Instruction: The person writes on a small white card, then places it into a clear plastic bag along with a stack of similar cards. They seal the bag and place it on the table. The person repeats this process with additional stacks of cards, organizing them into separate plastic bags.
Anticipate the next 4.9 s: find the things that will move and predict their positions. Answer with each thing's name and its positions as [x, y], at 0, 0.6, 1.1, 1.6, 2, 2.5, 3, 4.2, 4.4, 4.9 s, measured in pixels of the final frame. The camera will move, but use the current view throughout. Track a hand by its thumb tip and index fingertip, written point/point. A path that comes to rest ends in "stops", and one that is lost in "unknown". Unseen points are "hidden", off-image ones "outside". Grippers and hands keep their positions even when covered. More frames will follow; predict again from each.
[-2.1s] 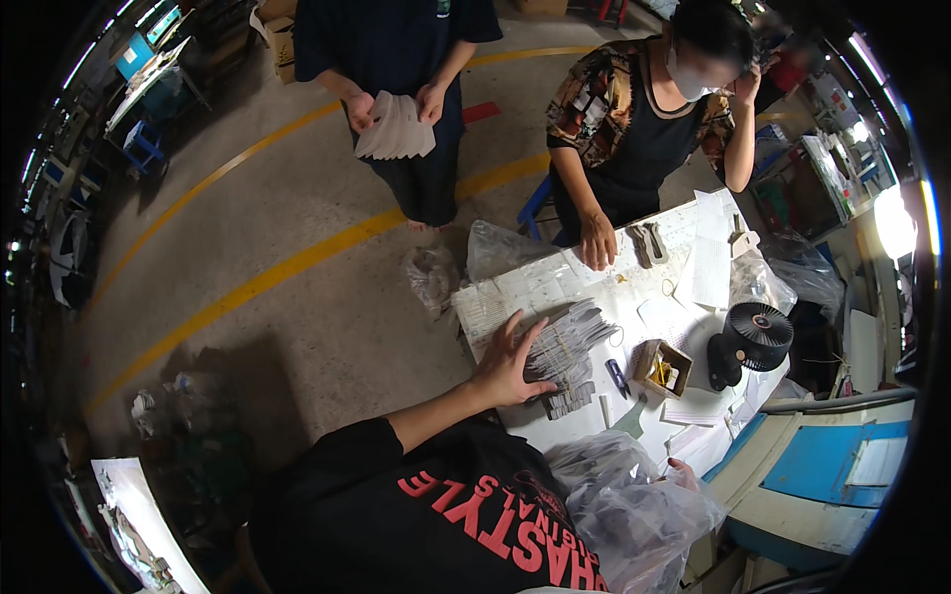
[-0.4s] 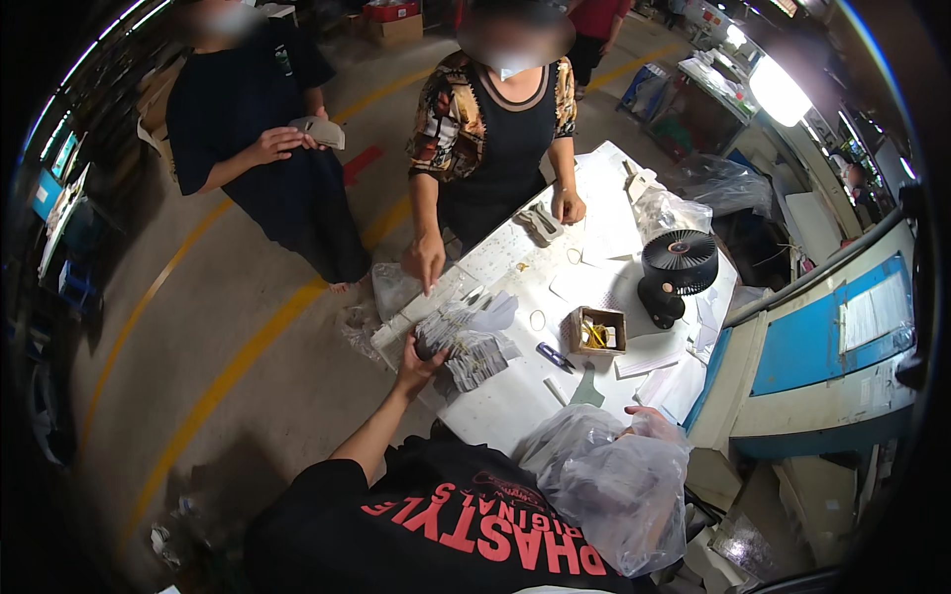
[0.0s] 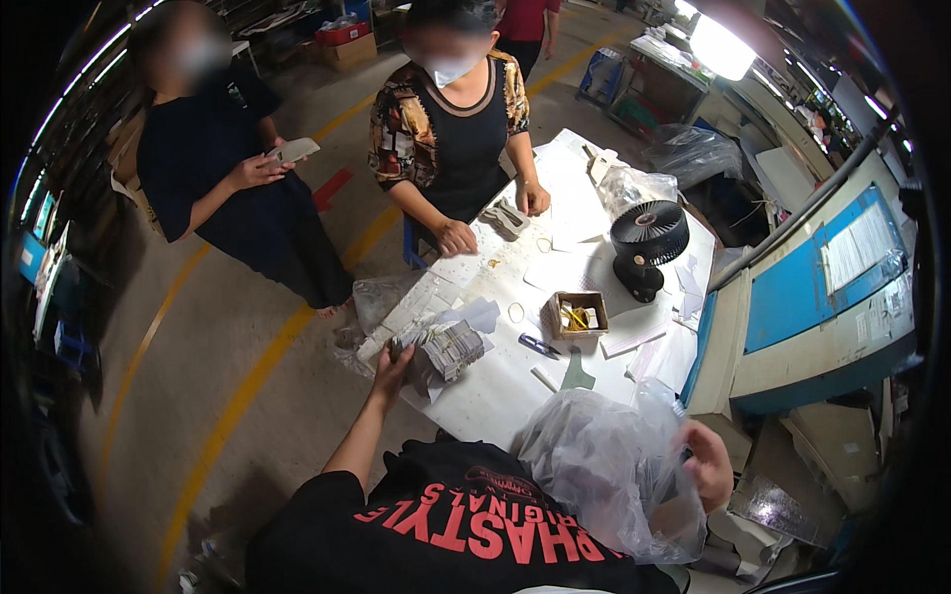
rubber-banded stack of grey cards: [447, 345] [471, 367] [446, 354] [430, 359] [450, 326] [638, 436] [741, 481] [642, 454] [645, 451] [617, 458]
clear plastic bag: [612, 468] [600, 473] [595, 476] [627, 479] [599, 464] [599, 438] [598, 412] hidden hidden [691, 475]
left hand: [407, 347]/[403, 338] [424, 344]/[425, 339] [397, 338]/[419, 337] [392, 338]/[411, 334] [401, 268]/[437, 262] [683, 296]/[711, 334] [710, 383]/[740, 415] [621, 369]/[644, 386] [621, 369]/[646, 386] [609, 373]/[620, 386]
right hand: [685, 464]/[676, 445] [628, 519]/[627, 490] [621, 498]/[633, 485] [724, 445]/[708, 439] [708, 393]/[690, 405] [698, 358]/[679, 358] [732, 399]/[717, 391] [743, 382]/[731, 376] [743, 381]/[732, 376] [760, 408]/[750, 402]

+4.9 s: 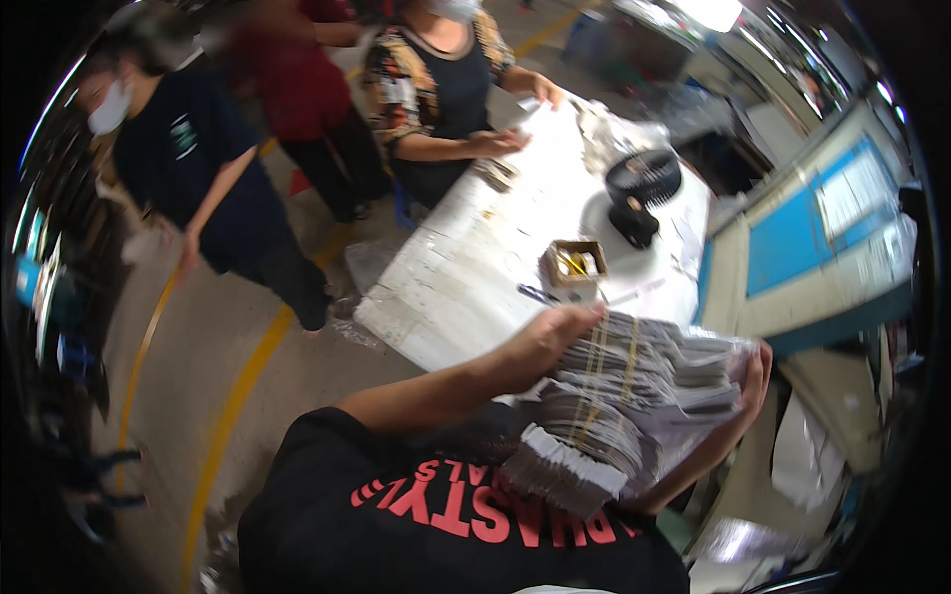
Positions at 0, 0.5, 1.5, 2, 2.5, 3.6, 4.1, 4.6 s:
rubber-banded stack of grey cards: [612, 404] [613, 414] [608, 406] [607, 388] [612, 395] [603, 402] [424, 295] [365, 259]
clear plastic bag: [691, 423] [667, 405] [635, 405] [624, 418] [626, 423] [608, 418] [460, 315] [393, 264]
left hand: [594, 311]/[609, 327] [597, 340]/[597, 333] [524, 455]/[563, 354] [546, 457]/[563, 386] [521, 478]/[540, 465] [564, 458]/[499, 470] [272, 314]/[253, 338] [243, 261]/[235, 278]
right hand: [758, 352]/[747, 346] [750, 358]/[749, 352] [622, 468]/[647, 445] [640, 512]/[664, 508] [671, 525]/[684, 518] [667, 369]/[674, 393] [803, 325]/[760, 379] [599, 177]/[588, 196]

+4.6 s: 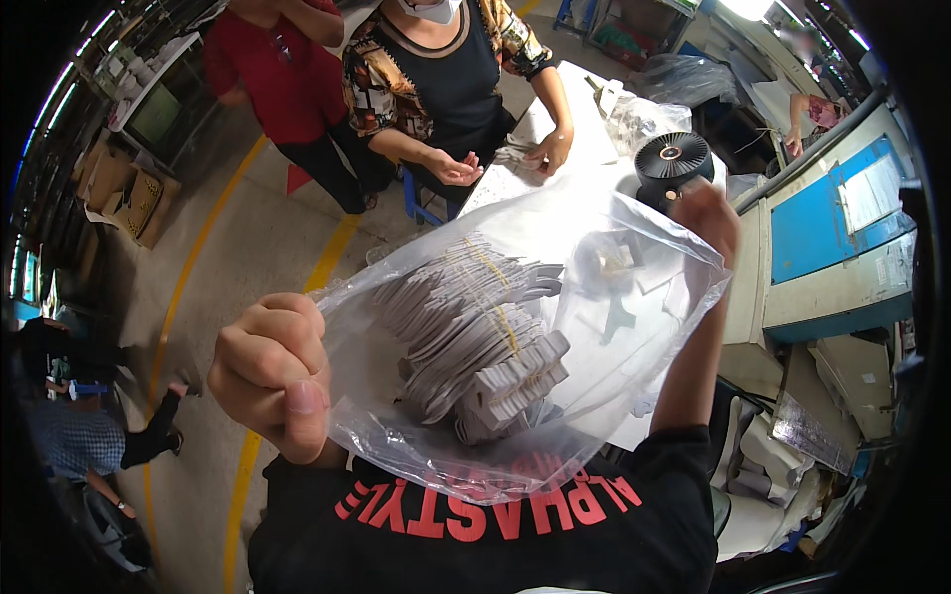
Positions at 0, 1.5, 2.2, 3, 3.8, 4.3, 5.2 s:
rubber-banded stack of grey cards: [473, 334] [493, 328] [538, 338] [522, 343] [493, 364] [487, 371] [485, 339]
clear plastic bag: [513, 339] [489, 333] [518, 323] [505, 325] [494, 338] [485, 342] [490, 347]
small white label card: hidden [619, 275] [712, 274] [645, 287] [580, 322] [540, 339] [529, 315]
left hand: [315, 386]/[299, 398] [384, 396]/[314, 397] [504, 331]/[532, 289] [464, 334]/[478, 328] [458, 316]/[456, 309] [447, 308]/[441, 306] [361, 423]/[331, 378]
right hand: [689, 200]/[670, 215] [616, 267]/[616, 261] [600, 264]/[597, 265] [584, 267]/[583, 267] [561, 271]/[560, 271] [541, 274]/[542, 271] [760, 363]/[739, 279]

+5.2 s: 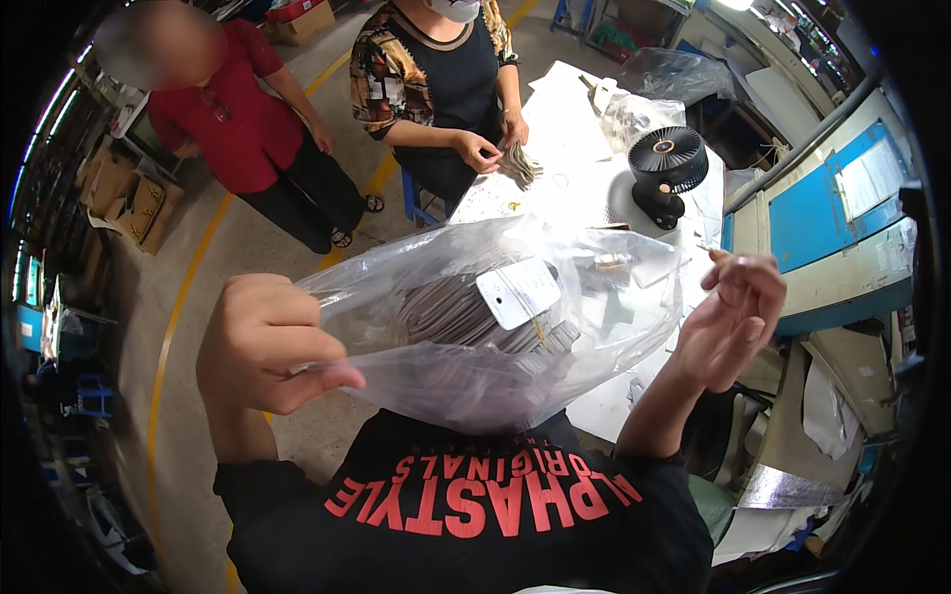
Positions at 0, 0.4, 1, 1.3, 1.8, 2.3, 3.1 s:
rubber-banded stack of grey cards: [478, 319] [479, 314] [491, 313] [480, 304] [442, 323] [415, 336] [478, 328]
clear plastic bag: [483, 327] [464, 325] [477, 324] [467, 336] [421, 271] [427, 323] [482, 326]
small white label card: [519, 291] [543, 291] [555, 295] [587, 291] [397, 369] [601, 223] [572, 216]
left hand: [357, 402]/[328, 357] [347, 434]/[305, 352] [333, 391]/[336, 280] [319, 353]/[335, 339] [265, 305]/[276, 300] [246, 292]/[262, 299] [273, 318]/[286, 304]
right hand: [753, 337]/[729, 258] [612, 300]/[634, 297] [638, 321]/[653, 307] [549, 335]/[553, 304] [554, 337]/[572, 348] [549, 252]/[550, 229] [615, 351]/[637, 352]

